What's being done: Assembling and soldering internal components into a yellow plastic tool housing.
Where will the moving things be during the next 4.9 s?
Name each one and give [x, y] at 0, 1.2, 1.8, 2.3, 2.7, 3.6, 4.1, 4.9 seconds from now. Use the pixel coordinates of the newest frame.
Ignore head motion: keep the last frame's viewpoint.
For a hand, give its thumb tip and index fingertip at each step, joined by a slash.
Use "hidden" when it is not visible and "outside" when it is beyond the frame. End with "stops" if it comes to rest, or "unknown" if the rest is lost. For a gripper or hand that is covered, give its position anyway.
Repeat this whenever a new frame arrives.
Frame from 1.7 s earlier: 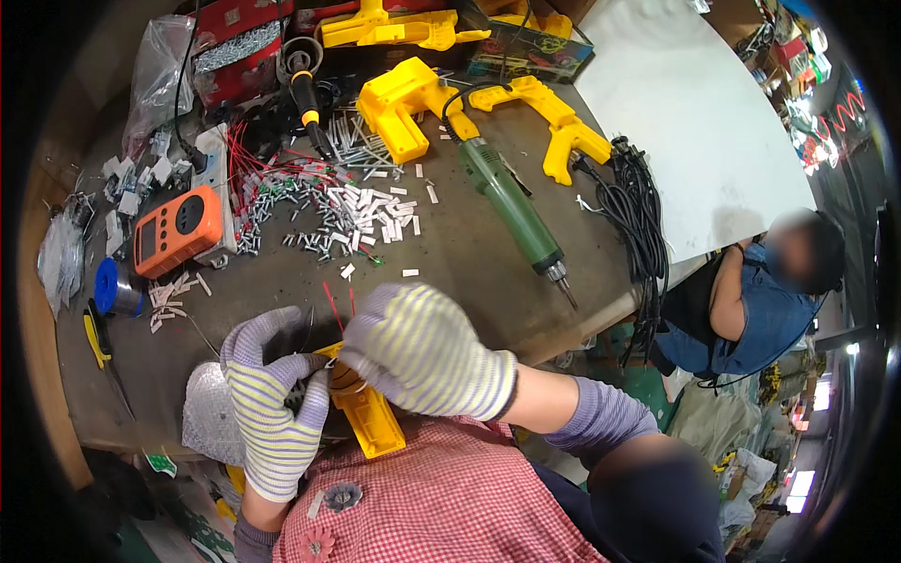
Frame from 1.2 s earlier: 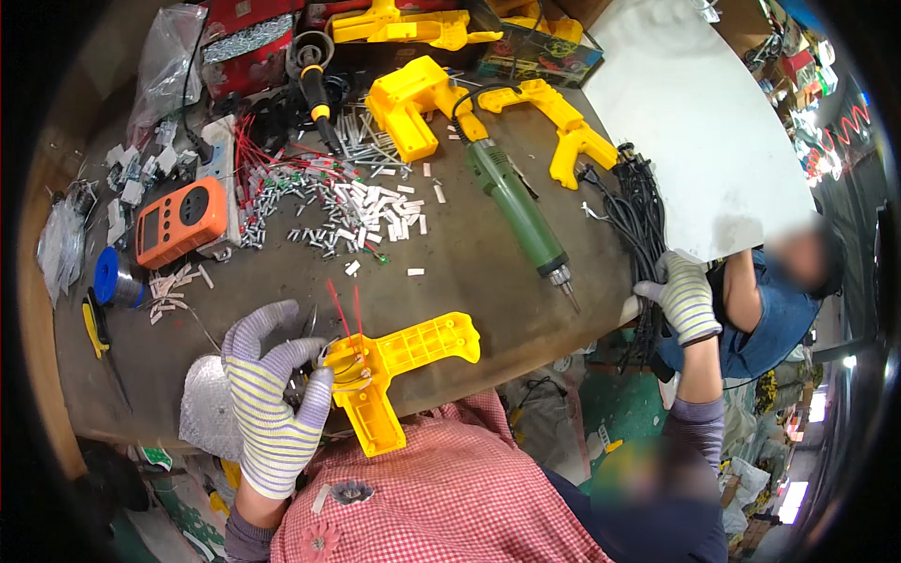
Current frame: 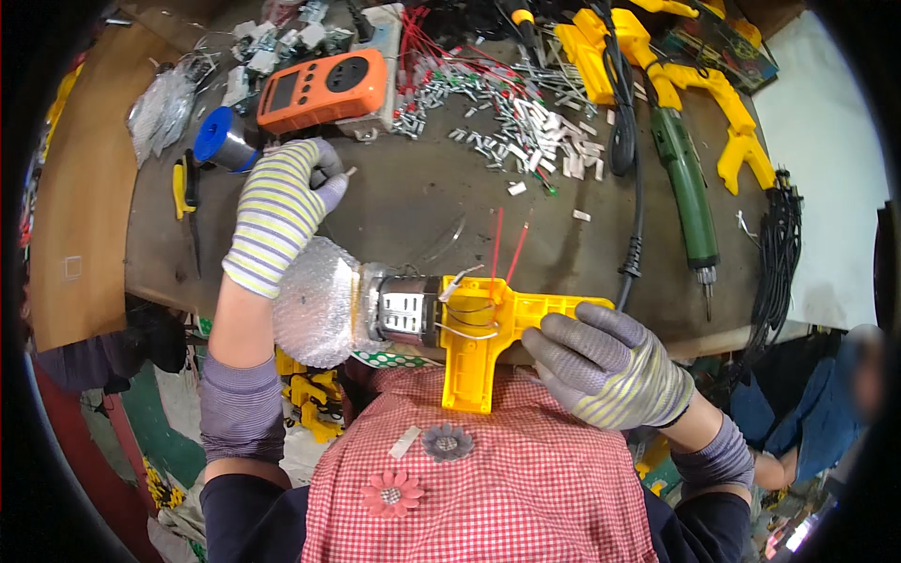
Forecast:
bundled black power cord: [624, 134] [637, 132] [636, 135] [635, 129] [626, 132] [624, 119] [591, 133] [575, 145]
thin white insulating sleeve: [348, 173] [468, 251] [493, 276] [515, 298] hidden hidden hidden hidden
left hand: [333, 183]/[326, 172] [476, 270]/[468, 232] [497, 308]/[502, 288] [481, 321]/[475, 293] [459, 324]/[462, 304] [466, 342]/[461, 322] [447, 322]/[450, 300] [466, 345]/[469, 316]
right hand: [552, 382]/[543, 367] [528, 317]/[532, 295] [522, 315]/[520, 282] [557, 318]/[547, 284] [526, 325]/[522, 306] [539, 268]/[546, 241] [483, 343]/[490, 319] [497, 338]/[507, 309]

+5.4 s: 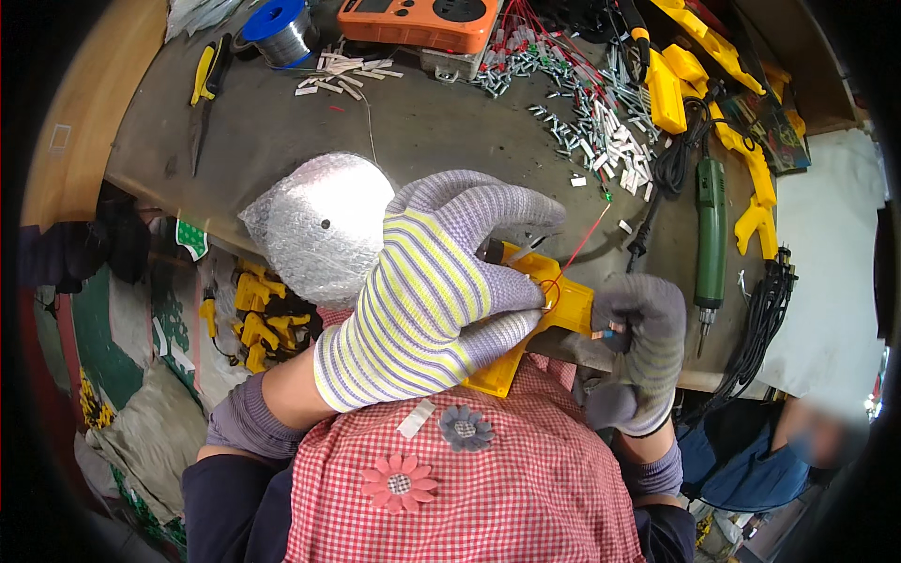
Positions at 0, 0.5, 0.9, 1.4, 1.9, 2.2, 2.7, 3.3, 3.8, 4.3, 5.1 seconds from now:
left hand: [520, 323]/[526, 299] [517, 311]/[523, 287] [524, 326]/[530, 309] [532, 308]/[534, 291] [518, 320]/[513, 312] [519, 304]/[522, 280] [522, 306]/[521, 281] [514, 286]/[559, 207] [562, 264]/[591, 189] [581, 276]/[598, 195] [579, 312]/[662, 228]
right hand: [565, 345]/[595, 301] [548, 323]/[562, 310] [565, 317]/[585, 306] [569, 303]/[585, 296] [545, 367]/[551, 336] [557, 319]/[571, 305] [539, 323]/[563, 300] [572, 331]/[599, 328] [577, 309]/[604, 313] [562, 317]/[591, 314] [628, 321]/[614, 314]

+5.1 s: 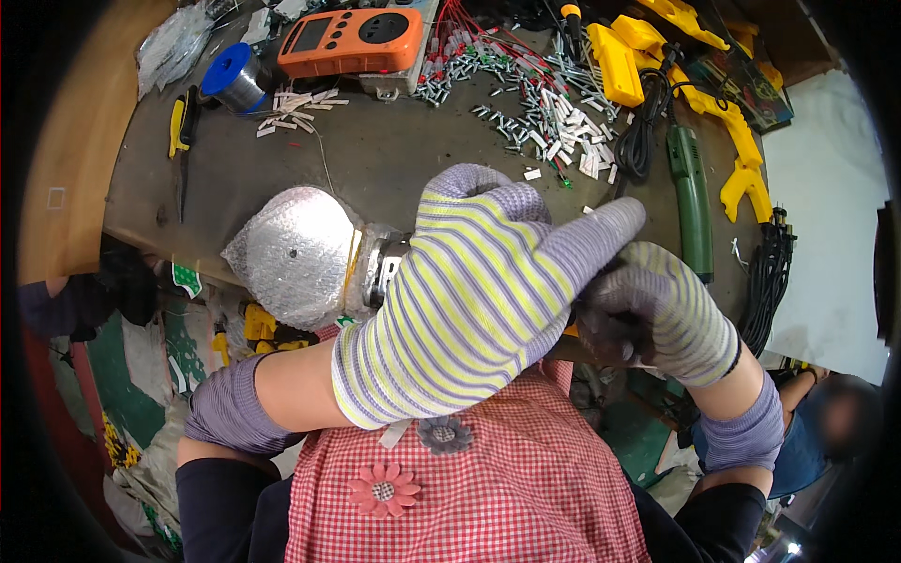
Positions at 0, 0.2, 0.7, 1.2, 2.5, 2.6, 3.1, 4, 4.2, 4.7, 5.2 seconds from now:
black and orange soldering iron: [569, 11] [569, 11] [569, 11] [569, 11] [723, 258] [712, 253] [704, 243] [701, 238] [707, 243] [706, 237] [653, 221]
strand of solder wire: [325, 163] [325, 163] [325, 163] [325, 163] [354, 155] [359, 154] [354, 170] [349, 160] stops
left hand: [548, 307]/[619, 214] [565, 298]/[624, 192] [564, 307]/[624, 199] [560, 304]/[635, 212] [449, 196]/[465, 182] [448, 249]/[478, 242] [479, 272]/[510, 250] [480, 252]/[505, 234] [455, 224]/[466, 206] [444, 221]/[461, 211] [465, 225]/[480, 208]
right hand: [599, 312]/[586, 306] [600, 308]/[605, 267] [601, 298]/[606, 270] [588, 334]/[593, 310] [804, 229]/[775, 205] [796, 225]/[766, 208] [796, 220]/[765, 209] [794, 218]/[763, 197] [796, 221]/[767, 204] [782, 216]/[755, 200] [743, 201]/[715, 190]

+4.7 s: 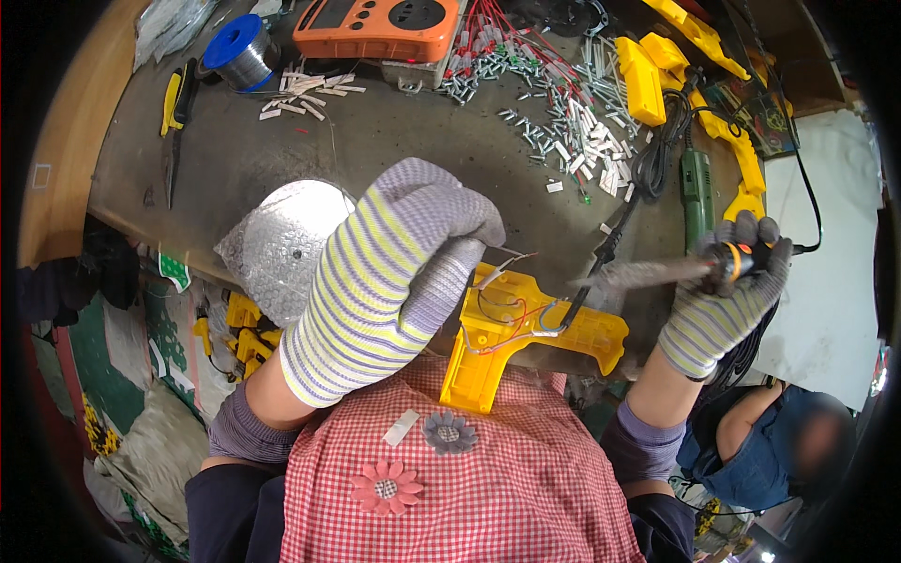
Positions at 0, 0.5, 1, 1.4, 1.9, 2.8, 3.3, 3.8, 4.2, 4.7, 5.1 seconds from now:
black and orange soldering iron: [718, 263] [667, 242] [697, 234] [647, 147] [547, 164] [687, 142] [695, 29] [595, 2] stops
strand of solder wire: [338, 166] [341, 164] [316, 198] [298, 226] [290, 229] [287, 213] [301, 161] [296, 169] [307, 223] stops
thin white insulating sleeve: [545, 334] [545, 334] [545, 334] hidden hidden hidden hidden hidden hidden [576, 334] [564, 331]
left hand: [455, 237]/[477, 230] [473, 239]/[493, 223] [414, 238]/[436, 218] [432, 341]/[424, 323] [445, 340]/[441, 323] [422, 290]/[423, 273] [402, 223]/[419, 207] [404, 215]/[410, 185] [491, 346]/[473, 306] [493, 332]/[482, 309] [487, 346]/[499, 330]
right hand: [788, 244]/[763, 225] [752, 225]/[726, 212] [770, 223]/[744, 206] [702, 11]/[643, 18] outside/[577, 5] [733, 14]/[681, 4] [711, 77]/[715, 57] [638, 88]/[650, 49] [543, 347]/[553, 312] [569, 342]/[587, 321] [558, 346]/[580, 320]

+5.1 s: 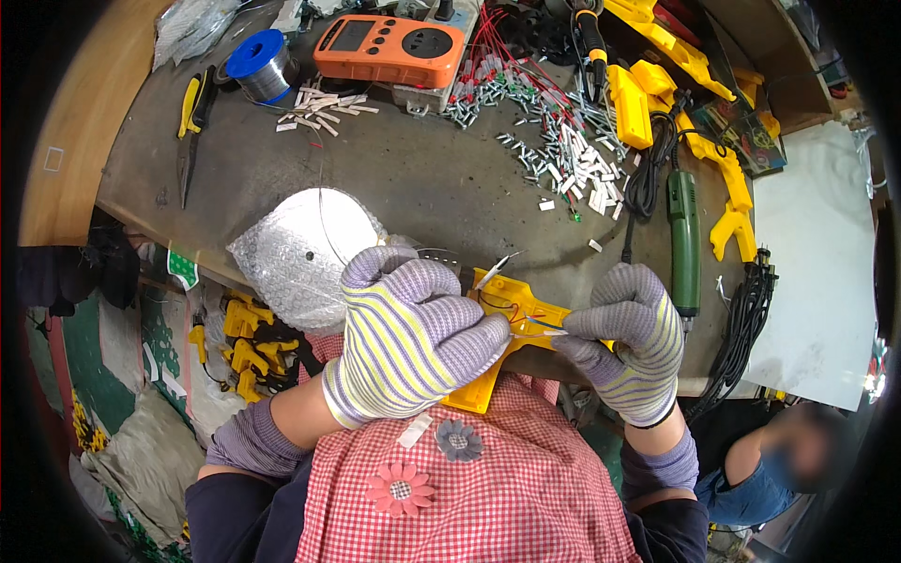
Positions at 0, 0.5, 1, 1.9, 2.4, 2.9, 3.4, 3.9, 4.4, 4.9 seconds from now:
thin white insulating sleeve: [555, 332] [529, 341] hidden hidden hidden [544, 327] [529, 327] hidden hidden hidden
left hand: [482, 351]/[494, 334] [485, 363]/[495, 342] [485, 360]/[495, 343] [484, 356]/[495, 333] [486, 352]/[499, 337] [483, 347]/[498, 333] [490, 342]/[492, 324] [516, 346]/[520, 298] [523, 323]/[527, 304] [528, 300]/[523, 281]
right hand: [549, 351]/[570, 325] [533, 362]/[548, 318] [527, 369]/[541, 326] [534, 345]/[549, 313] [547, 349]/[564, 312] [562, 340]/[571, 303] [547, 341]/[558, 316] [562, 339]/[582, 326] [559, 337]/[570, 321] [617, 221]/[618, 206]

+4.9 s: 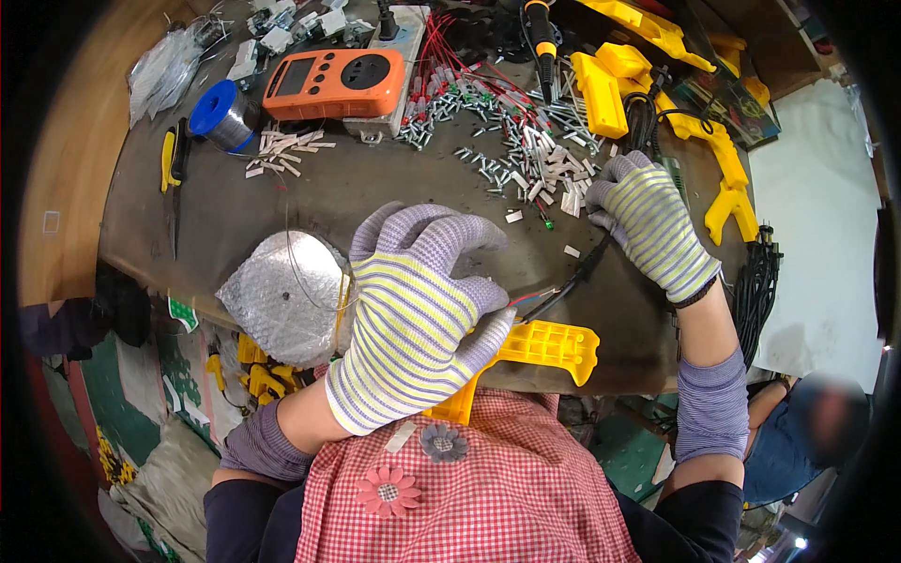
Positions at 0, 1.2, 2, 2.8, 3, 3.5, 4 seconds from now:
yellow tool housing with bubble-wrapped metal head: [512, 343] [512, 343] [472, 309] [468, 301] stops
short wide white insulating sleeve: hidden [527, 306] hidden [503, 267] stops
thin metal wire lead: hidden hidden hidden hidden [84, 145] [490, 389] [470, 427]
left hand: [496, 318]/[487, 301] [496, 335]/[492, 310] [416, 342]/[410, 254] [244, 33]/[239, 33] [210, 26]/[211, 19] [394, 395]/[406, 364] [392, 432]/[413, 408]
right hand: [598, 218]/[596, 202] [536, 317]/[538, 295] [620, 244]/[598, 220] [606, 295]/[605, 285] [604, 294]/[605, 285] [534, 408]/[531, 331] [540, 423]/[509, 413]

